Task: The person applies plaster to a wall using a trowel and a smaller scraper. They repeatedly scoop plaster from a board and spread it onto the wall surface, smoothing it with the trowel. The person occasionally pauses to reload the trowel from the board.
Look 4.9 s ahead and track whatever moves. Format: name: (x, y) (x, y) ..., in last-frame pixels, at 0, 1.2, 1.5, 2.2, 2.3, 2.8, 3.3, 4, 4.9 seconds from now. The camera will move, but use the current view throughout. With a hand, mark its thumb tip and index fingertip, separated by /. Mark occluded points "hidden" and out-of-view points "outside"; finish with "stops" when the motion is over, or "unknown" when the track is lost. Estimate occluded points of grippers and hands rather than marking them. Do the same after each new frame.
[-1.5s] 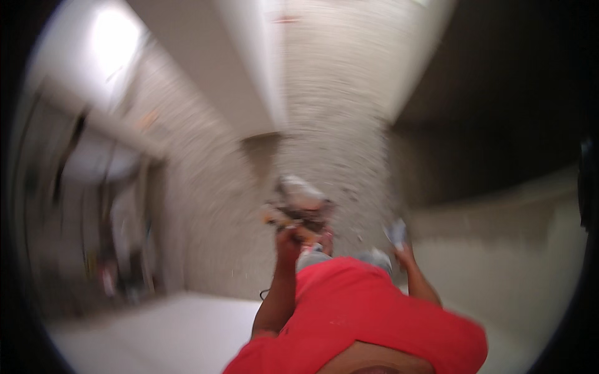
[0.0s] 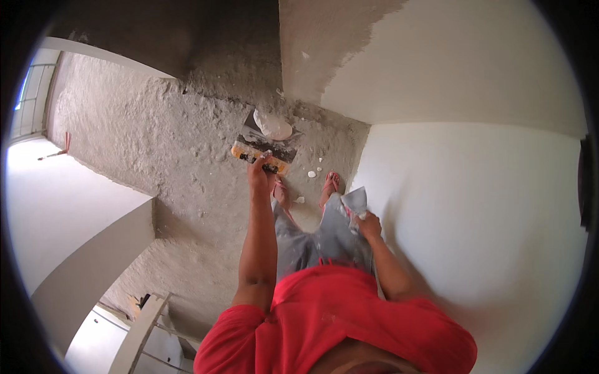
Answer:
wide trowel with orange and black handle: (266, 146) (277, 134) (267, 88) (291, 116) (291, 131) (282, 83) (280, 67) (291, 37) (305, 152)
small metal scraper: (356, 205) (346, 231) (340, 233) (338, 261) (331, 250) (340, 252) (350, 254) (350, 249) (352, 245)
left hand: (267, 155)/(264, 144) (278, 152)/(273, 129) (267, 126)/(248, 85) (297, 143)/(277, 99) (296, 149)/(279, 115) (283, 87)/(277, 72) (282, 68)/(272, 57) (300, 25)/(291, 25) unknown
right hand: (353, 219)/(365, 211) (341, 247)/(348, 238) (339, 246)/(342, 245) (332, 265)/(337, 265) (332, 265)/(338, 262) (337, 267)/(338, 263) (344, 270)/(345, 266) (343, 265)/(344, 260) (345, 261)/(345, 255)

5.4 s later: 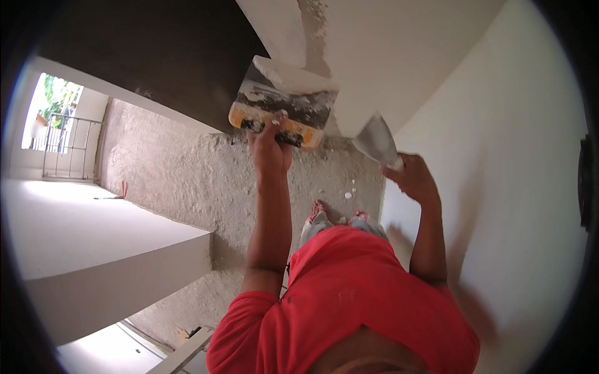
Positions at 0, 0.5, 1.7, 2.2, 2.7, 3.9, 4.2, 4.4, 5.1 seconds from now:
wide trowel with orange and black handle: (284, 103) (318, 140) hidden (264, 51) (348, 132) (322, 86) (322, 74) (321, 41) (313, 99)
small metal scraper: (379, 145) (365, 139) (384, 165) (389, 148) (382, 126) (380, 205) (380, 197) (381, 191) (382, 191)
left hand: (279, 117)/(262, 106) (309, 162)/(324, 134) outside (254, 55)/(241, 52) (337, 146)/(345, 129) (321, 86)/(316, 85) (321, 69)/(319, 70) (319, 31)/(318, 33) (311, 97)/(308, 99)
right hand: (381, 171)/(390, 166) (376, 163)/(381, 150) (383, 184)/(387, 185) (391, 171)/(394, 167) (388, 154)/(391, 143) (384, 223)/(388, 216) (383, 218)/(388, 212) (385, 212)/(388, 206) (386, 212)/(387, 206)

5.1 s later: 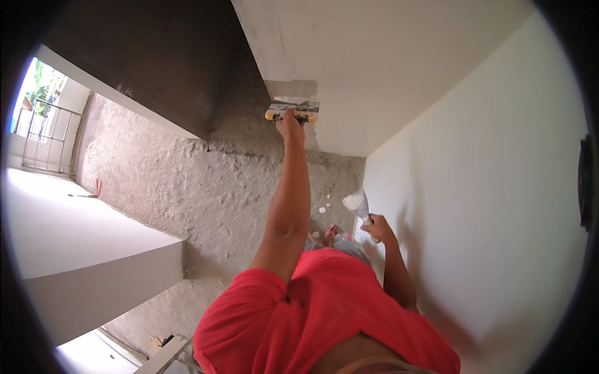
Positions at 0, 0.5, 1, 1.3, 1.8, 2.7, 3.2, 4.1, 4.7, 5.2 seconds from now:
wide trowel with orange and black handle: (292, 110) (284, 61) outside (276, 131) (287, 147) (271, 102) (269, 84) (296, 121) (327, 167) (304, 172)
small metal scraper: (358, 207) (361, 207) (370, 183) (361, 151) (343, 148) (355, 209) (361, 211) (359, 187) (360, 164) (358, 198)
left hand: (291, 108)/(287, 110) (284, 50)/(281, 49) outside (271, 144)/(254, 134) (279, 163)/(290, 143) (268, 102)/(265, 105) (267, 76)/(267, 77) outside (304, 179)/(315, 159) (295, 172)/(291, 161)
right hand: (362, 228)/(363, 221) (363, 228)/(365, 223) (370, 205)/(375, 201) (369, 183)/(375, 176) (352, 181)/(359, 170) (358, 226)/(361, 213) (361, 230)/(365, 222) (358, 207)/(363, 204) (361, 189)/(367, 183) (344, 169)/(341, 143)

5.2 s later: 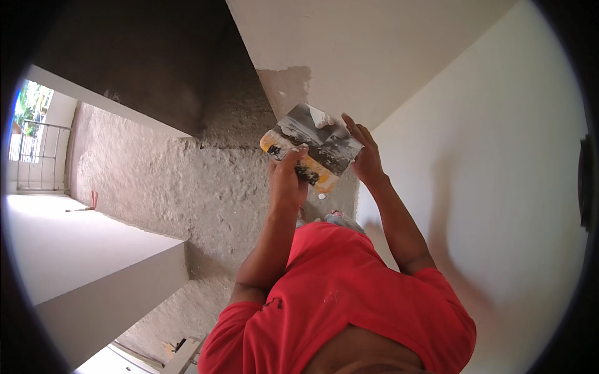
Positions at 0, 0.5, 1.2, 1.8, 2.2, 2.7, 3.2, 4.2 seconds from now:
wide trowel with orange and black handle: (312, 148) (298, 89) (307, 24) (278, 88) (283, 78) (269, 61) (240, 30) outside
small metal scraper: (365, 174) (362, 196) (358, 183) (360, 182) (364, 187) (358, 176) (359, 168) (347, 167)
left hand: (302, 148)/(296, 138) (296, 90)/(293, 91) (306, 16)/(303, 19) (275, 85)/(270, 86) (282, 74)/(280, 76) outside (242, 35)/(224, 31) outside
right hand: (349, 144)/(345, 118) (364, 213)/(369, 198) (361, 203)/(365, 197) (363, 203)/(366, 194) (366, 207)/(369, 199) (363, 199)/(365, 191) (362, 190)/(366, 189) (351, 187)/(352, 184)

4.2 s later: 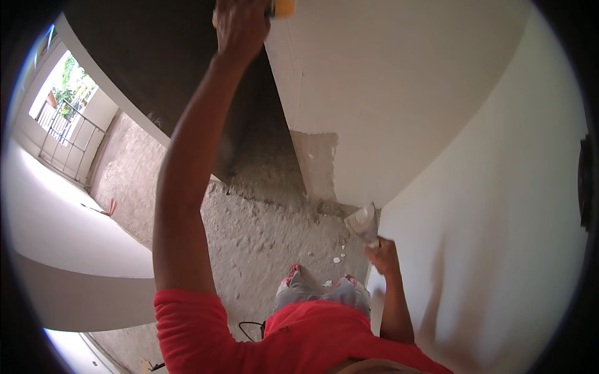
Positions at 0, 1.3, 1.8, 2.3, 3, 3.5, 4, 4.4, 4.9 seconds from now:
wide trowel with orange and black handle: (262, 5) hidden (303, 124) (273, 4) (302, 124) outside (334, 104) (329, 123) (329, 140)
small metal scraper: (365, 227) (367, 249) (370, 255) (368, 249) (368, 257) stops
left hand: (260, 12)/outside outside (302, 138)/(312, 120) (273, 13)/outside (303, 138)/(312, 121) outside (332, 120)/(347, 100) (321, 138)/(340, 117) (345, 22)/outside
right hand: (366, 246)/(368, 244) (366, 268)/(368, 265) (367, 270)/(371, 267) (368, 267)/(371, 264) (363, 272)/(369, 271) stops

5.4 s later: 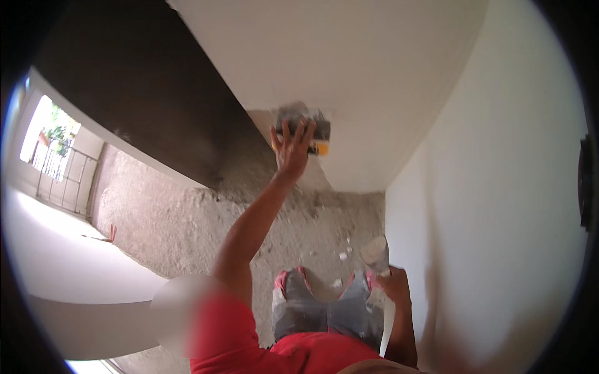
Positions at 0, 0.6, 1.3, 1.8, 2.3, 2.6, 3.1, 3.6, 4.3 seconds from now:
wide trowel with orange and black handle: (302, 131) (292, 155) (278, 189) (288, 244) (251, 139) (254, 128) (257, 120) (192, 12) (153, 178)
small metal scraper: (377, 257) (370, 250) (376, 228) (373, 217) (371, 208) (382, 257) (392, 247) (382, 238) (371, 228)
right hand: (377, 280)/(382, 275) (374, 273)/(378, 269) (374, 251)/(377, 251) (320, 221)/(314, 191) (375, 228)/(380, 216) (384, 275)/(392, 270) (393, 268)/(400, 260) (385, 258)/(392, 255) (376, 267)/(376, 251)

